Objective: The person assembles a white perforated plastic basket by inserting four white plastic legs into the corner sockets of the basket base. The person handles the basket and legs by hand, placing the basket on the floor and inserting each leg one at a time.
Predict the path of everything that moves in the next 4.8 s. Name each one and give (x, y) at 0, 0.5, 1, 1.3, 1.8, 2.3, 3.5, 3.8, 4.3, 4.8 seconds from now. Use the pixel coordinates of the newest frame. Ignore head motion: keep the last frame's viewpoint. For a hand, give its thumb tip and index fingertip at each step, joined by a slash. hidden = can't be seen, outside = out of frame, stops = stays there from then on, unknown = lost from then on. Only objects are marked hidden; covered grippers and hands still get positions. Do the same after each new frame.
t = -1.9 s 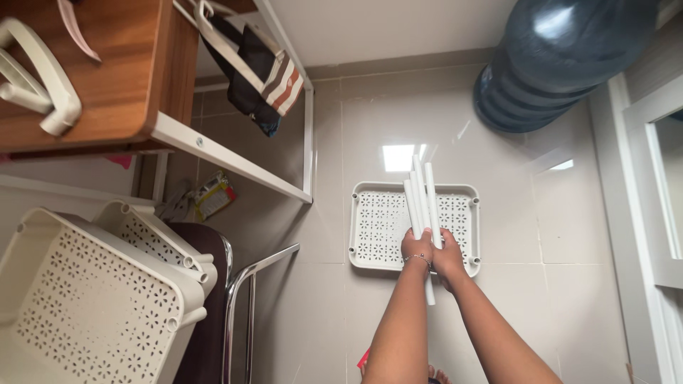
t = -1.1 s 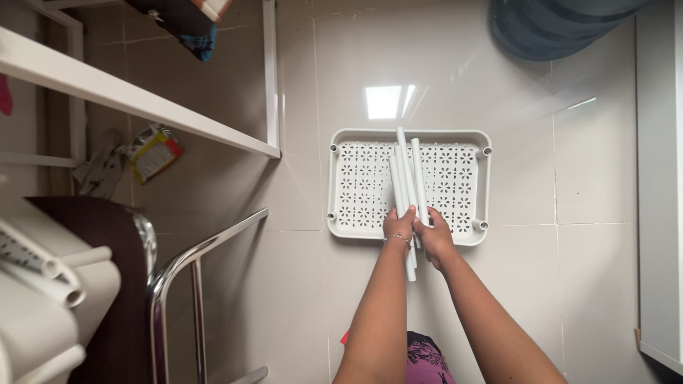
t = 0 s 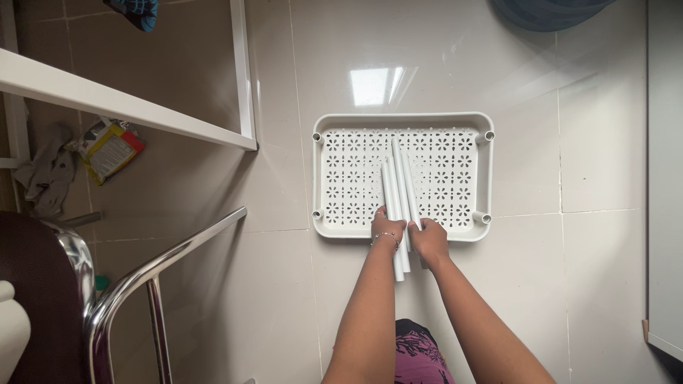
white perforated basket with wheels: (402, 176) (402, 176) (402, 176) (402, 176) (402, 176) (402, 176) (389, 182) (388, 184) (382, 175) (387, 134)
white plastic tube leg: (413, 208) (464, 215) (510, 287) (530, 349) (524, 320) (489, 277) (486, 270) (484, 268) (487, 254) (521, 181)
white plastic tube leg: (392, 221) (382, 195) (391, 223) stops
white plastic tube leg: (402, 195) (396, 188) (406, 211) stops
white plastic tube leg: (398, 213) (389, 195) (398, 224) stops
left hand: (404, 222)/(382, 208) (411, 212)/(388, 195) (464, 232)/(453, 226) (480, 259)/(482, 249) (488, 277)/(486, 277) (466, 251)/(469, 254) (459, 242)/(467, 248) (460, 245)/(466, 248) (464, 233)/(470, 236) (474, 168)/(479, 174)
right hand: (411, 222)/(416, 225) (432, 230)/(437, 223) (475, 258)/(465, 243) (511, 296)/(493, 279) (488, 283)/(488, 268) (467, 255)/(463, 246) (462, 248)/(455, 244) (461, 250)/(454, 253) (463, 236)/(458, 238) (503, 174)/(490, 173)

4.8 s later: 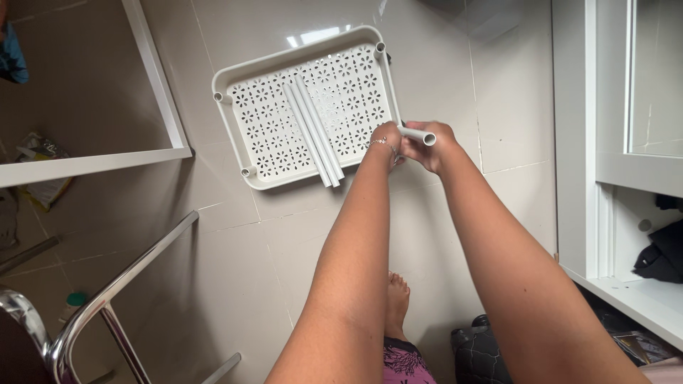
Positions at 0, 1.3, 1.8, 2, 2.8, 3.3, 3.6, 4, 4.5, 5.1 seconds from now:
white perforated basket with wheels: (307, 109) (307, 108) (312, 116) (306, 107) (284, 94) (284, 94) (295, 96) (308, 105) (325, 110) (337, 100)
white plastic tube leg: (414, 134) (389, 115) stops
white plastic tube leg: (307, 135) (303, 130) (313, 134) (258, 150) (230, 181) (236, 180) (238, 185) (252, 204) (302, 212) (284, 211)
left hand: (395, 127)/(402, 131) (326, 178)/(313, 171) (301, 179)/(303, 163) (272, 186)/(261, 167) (257, 195)/(249, 176) (242, 169)/(250, 156) (256, 168)/(259, 168) (281, 184)/(284, 187) (306, 192)/(310, 192) (302, 194)/(303, 190)
right hand: (419, 128)/(409, 128) (415, 179)/(441, 170) (293, 142)/(306, 126) (266, 155)/(268, 153) (251, 184)/(247, 180) (242, 181)/(243, 175) (247, 189)/(240, 179) (274, 201)/(266, 192) (306, 185)/(309, 185) (327, 175)/(334, 181)

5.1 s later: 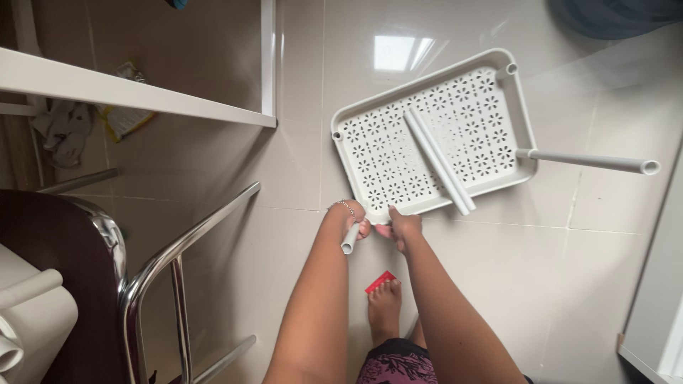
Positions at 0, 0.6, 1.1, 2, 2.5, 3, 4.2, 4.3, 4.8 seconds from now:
white perforated basket with wheels: (432, 138) (434, 136) (411, 157) (414, 174) stops
white plastic tube leg: (593, 161) (593, 161) (564, 180) (581, 222) stops
white plastic tube leg: (353, 235) (349, 233) (338, 238) (323, 231) stops
white plastic tube leg: (443, 159) (443, 159) (443, 159) (443, 159) (490, 190) (578, 160) (588, 128) (588, 127) (581, 127)
white plastic tube leg: (437, 163) (437, 163) (437, 163) (418, 188) (467, 191) (460, 191) (450, 197) stops
left hand: (360, 220)/(363, 215) (368, 215)/(362, 213) (326, 233)/(344, 224) (420, 216)/(396, 209) (445, 219)/(445, 207) (411, 222)/(405, 214) (428, 242)/(413, 226) (425, 247)/(411, 231) (422, 256)/(412, 238)
right hand: (391, 208)/(394, 216) (407, 207)/(413, 207) (521, 182)/(532, 170) (439, 225)/(442, 213) (453, 205)/(460, 205) (533, 185)/(530, 179) (530, 140)/(535, 135) (534, 141)/(538, 137) (539, 141)/(538, 139)

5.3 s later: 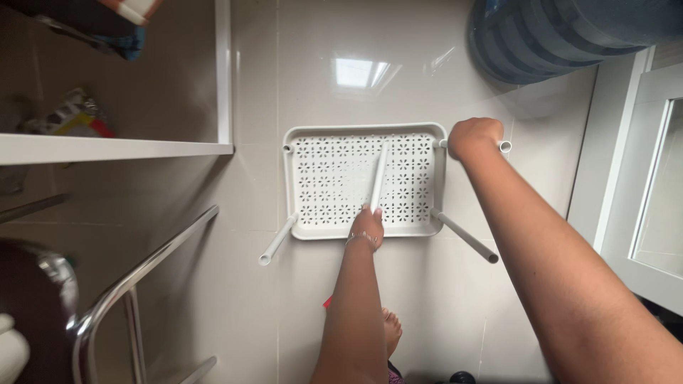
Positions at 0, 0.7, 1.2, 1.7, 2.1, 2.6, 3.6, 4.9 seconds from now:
white perforated basket with wheels: (366, 181) (366, 181) (370, 176) (378, 170) (378, 170) (378, 170) (378, 170) (390, 185)
white plastic tube leg: (467, 237) (467, 237) (467, 237) (467, 237) (467, 237) (467, 237) (467, 237) (492, 237)
white plastic tube leg: (279, 240) (279, 240) (287, 244) (314, 241) (324, 240) (324, 239) (323, 237) (321, 251)
white plastic tube leg: (475, 145) (459, 121) stops
white plastic tube leg: (377, 189) (370, 164) (353, 170) (331, 163) (313, 150) (310, 154) (305, 162) (305, 162)
left hand: (378, 210)/(368, 210) (294, 221)/(281, 212) (311, 240)/(305, 239) (337, 241)/(329, 240) (343, 245)/(334, 247) (340, 275)/(336, 279) (341, 229)/(330, 215) (325, 250)/(324, 249)
right hand: (459, 140)/(464, 134) (393, 176)/(388, 167) (375, 183)/(362, 172) (348, 183)/(339, 169) (314, 178)/(313, 165) (305, 163)/(314, 149) (427, 189)/(438, 182) (499, 247)/(500, 247)

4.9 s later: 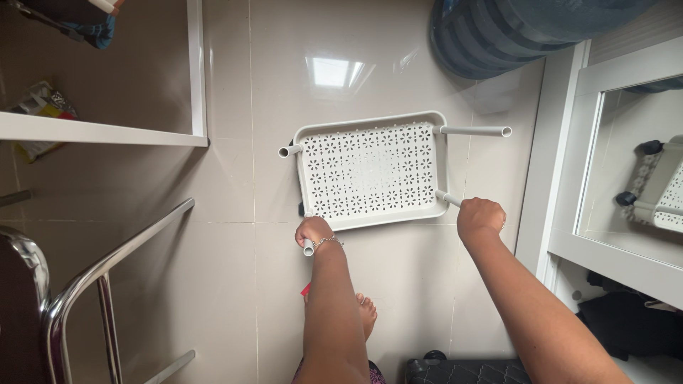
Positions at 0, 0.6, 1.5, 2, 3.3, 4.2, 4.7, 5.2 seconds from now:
white perforated basket with wheels: (371, 171) (364, 171) (356, 231) (356, 231) (356, 231) (356, 231) (356, 231) hidden
white plastic tube leg: (467, 208) (454, 212) (483, 272) hidden hidden hidden hidden hidden
white plastic tube leg: (309, 240) (290, 222) (275, 242) (275, 242) hidden hidden hidden hidden
left hand: (313, 239)/(312, 238) (311, 225)/(298, 208) (276, 186)/(266, 184) outside outside outside outside outside
right hand: (476, 220)/(476, 220) (463, 216)/(462, 214) (419, 173)/(423, 150) outside outside outside outside (150, 183)/(116, 149)

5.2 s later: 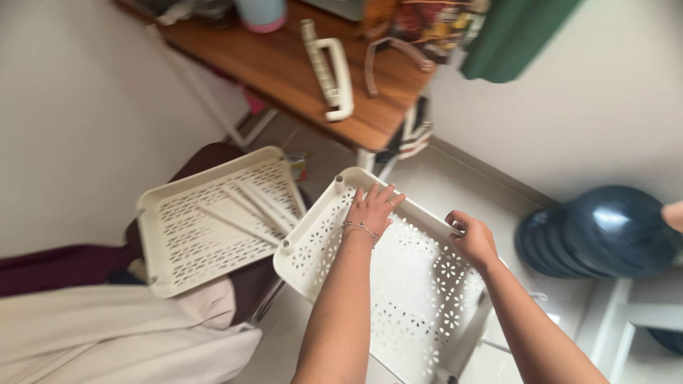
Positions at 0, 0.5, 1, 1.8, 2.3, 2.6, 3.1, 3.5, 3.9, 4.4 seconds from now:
white perforated basket tray: (390, 283) (492, 304) (551, 304) (507, 272) (497, 264) (497, 264) (495, 268) (492, 271) (493, 270) (485, 269)
left hand: (385, 220)/(402, 192) (441, 212)/(467, 176) (481, 217)/(469, 215) (435, 236)/(428, 230) (425, 247)/(412, 250) (425, 249)/(413, 254) (420, 255)/(412, 262) (413, 260)/(404, 266) (416, 258)/(406, 253) (415, 257)/(408, 255)
right hand: (452, 236)/(449, 224) (570, 274)/(572, 260) (632, 308)/(668, 297) (577, 311)/(591, 293) (566, 299)/(574, 288) (562, 300)/(570, 288) (560, 305)/(569, 294) (559, 308)/(568, 297) (557, 307)/(562, 299) (538, 322)/(529, 325)

